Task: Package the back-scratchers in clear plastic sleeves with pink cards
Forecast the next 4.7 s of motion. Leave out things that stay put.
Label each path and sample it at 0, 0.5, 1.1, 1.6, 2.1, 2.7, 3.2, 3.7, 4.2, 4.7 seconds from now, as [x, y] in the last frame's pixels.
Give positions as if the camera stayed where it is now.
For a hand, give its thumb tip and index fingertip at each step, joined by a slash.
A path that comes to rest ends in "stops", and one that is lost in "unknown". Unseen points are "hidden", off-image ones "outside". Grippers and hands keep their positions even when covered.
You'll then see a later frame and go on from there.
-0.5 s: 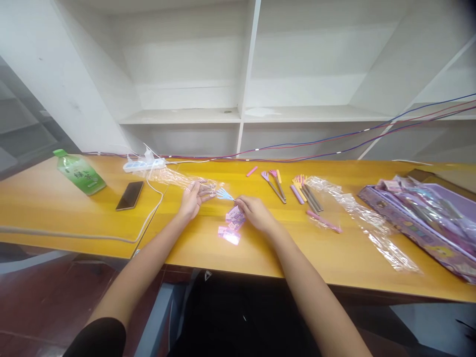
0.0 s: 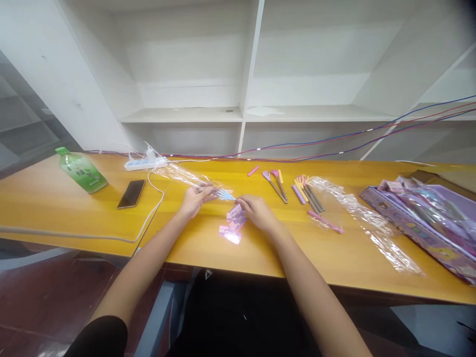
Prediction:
blue back-scratcher: [239, 201] [242, 198] [243, 198] [241, 200] [238, 202] [240, 201] [238, 200] [239, 199] [238, 200] [230, 202]
clear plastic sleeve: [187, 178] [188, 177] [186, 176] [188, 178] [189, 176] [188, 176] [190, 178] [186, 176] [194, 177] [199, 179]
left hand: [212, 188]/[211, 186] [213, 189]/[213, 188] [213, 190]/[213, 188] [213, 190]/[213, 189] [218, 193]/[219, 193] [215, 191]/[216, 190] [217, 192]/[222, 191] [216, 193]/[216, 188] [215, 190]/[222, 192] [225, 199]/[225, 197]
right hand: [238, 199]/[235, 206] [242, 197]/[239, 203] [244, 196]/[242, 200] [240, 199]/[239, 204] [238, 201]/[237, 202] [241, 198]/[242, 202] [239, 199]/[240, 203] [240, 197]/[241, 202] [240, 198]/[242, 203] [228, 202]/[233, 203]

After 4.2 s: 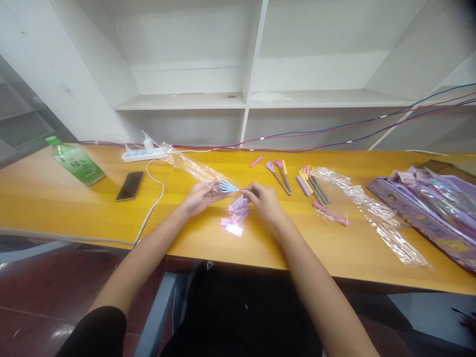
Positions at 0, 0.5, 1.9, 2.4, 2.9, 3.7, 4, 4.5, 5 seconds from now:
blue back-scratcher: [240, 191] [232, 194] [224, 186] [221, 188] [225, 179] [224, 176] [225, 180] [225, 179] [239, 195]
clear plastic sleeve: [193, 168] [199, 170] [221, 182] [220, 188] [223, 175] [222, 168] [223, 173] [223, 171] [239, 191]
left hand: [216, 182]/[224, 184] [227, 191]/[226, 189] [226, 191]/[233, 198] [226, 190]/[229, 198] [228, 193]/[232, 194] [230, 203]/[232, 193] [229, 204]/[233, 197] [228, 203]/[230, 199] [230, 211]/[231, 210]
right hand: [242, 190]/[244, 195] [230, 194]/[235, 195] [230, 202]/[234, 204] [227, 210]/[227, 208] [229, 201]/[233, 202] [227, 203]/[235, 209] [228, 202]/[230, 211] [229, 202]/[231, 212] [241, 186]/[242, 192]

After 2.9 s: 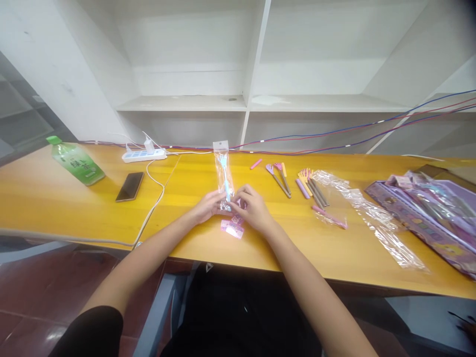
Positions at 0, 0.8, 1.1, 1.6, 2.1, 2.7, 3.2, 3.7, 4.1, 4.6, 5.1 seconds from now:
blue back-scratcher: [225, 180] [225, 178] [225, 181] [226, 181] [239, 197] [226, 228] [225, 234] [225, 235] [221, 228] [202, 227] [202, 232]
clear plastic sleeve: [224, 177] [222, 170] [224, 174] [224, 173] [240, 193] [223, 222] [222, 228] [222, 229] [218, 221] [202, 220] [202, 225]
left hand: [228, 195]/[233, 196] [230, 205]/[232, 195] [229, 206]/[233, 199] [228, 205]/[231, 201] [230, 213]/[231, 212] [216, 185]/[217, 177] [214, 182]/[212, 181] [210, 178]/[207, 181] [222, 190]/[220, 175] [215, 193]/[221, 178] [219, 196]/[225, 182]
right hand: [229, 202]/[233, 204] [227, 205]/[235, 211] [228, 204]/[231, 213] [229, 204]/[231, 214] [242, 188]/[242, 194] [220, 219]/[227, 219] [219, 226]/[224, 225] [219, 228]/[224, 226] [228, 204]/[230, 208] [247, 210]/[238, 203] [240, 206]/[240, 205]

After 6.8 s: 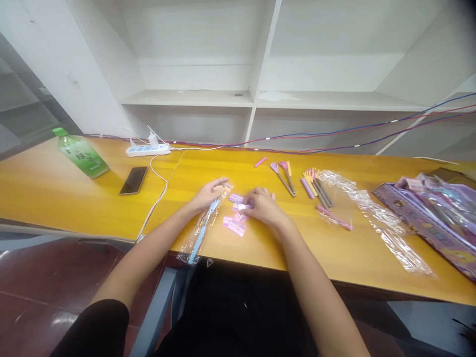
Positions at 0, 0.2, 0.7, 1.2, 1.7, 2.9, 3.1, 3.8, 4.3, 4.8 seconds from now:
blue back-scratcher: [203, 230] [203, 231] [205, 235] [204, 236] [205, 241] [205, 245] [205, 245] [207, 240] [218, 234] [214, 239]
clear plastic sleeve: [203, 225] [203, 226] [204, 230] [203, 232] [205, 237] [204, 240] [204, 241] [206, 236] [216, 230] [213, 235]
pink card: [240, 207] [241, 207] [244, 187] [239, 191] [233, 197] [227, 199] [225, 200] [227, 199] [235, 192] [232, 195]
left hand: [224, 194]/[229, 180] [223, 195]/[229, 181] [231, 204]/[237, 182] [233, 205]/[239, 186] [230, 200]/[237, 187] [227, 189]/[232, 188] [227, 190]/[232, 188] [228, 188]/[233, 187] [234, 199]/[235, 193] [233, 192]/[232, 194]
right hand: [241, 210]/[245, 205] [240, 208]/[247, 206] [247, 186]/[253, 184] [240, 192]/[245, 188] [239, 195]/[238, 191] [235, 198]/[229, 193] [234, 200]/[226, 195] [232, 197]/[235, 186] [243, 190]/[239, 190] [234, 196]/[233, 195]

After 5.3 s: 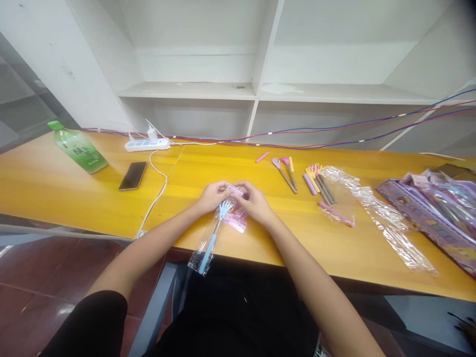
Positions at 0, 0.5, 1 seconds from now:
blue back-scratcher: [214, 235] [227, 235] [229, 237]
clear plastic sleeve: [213, 232] [225, 232] [226, 234]
right hand: [231, 194]/[233, 188] [237, 189]/[239, 185] [235, 190]/[245, 200]

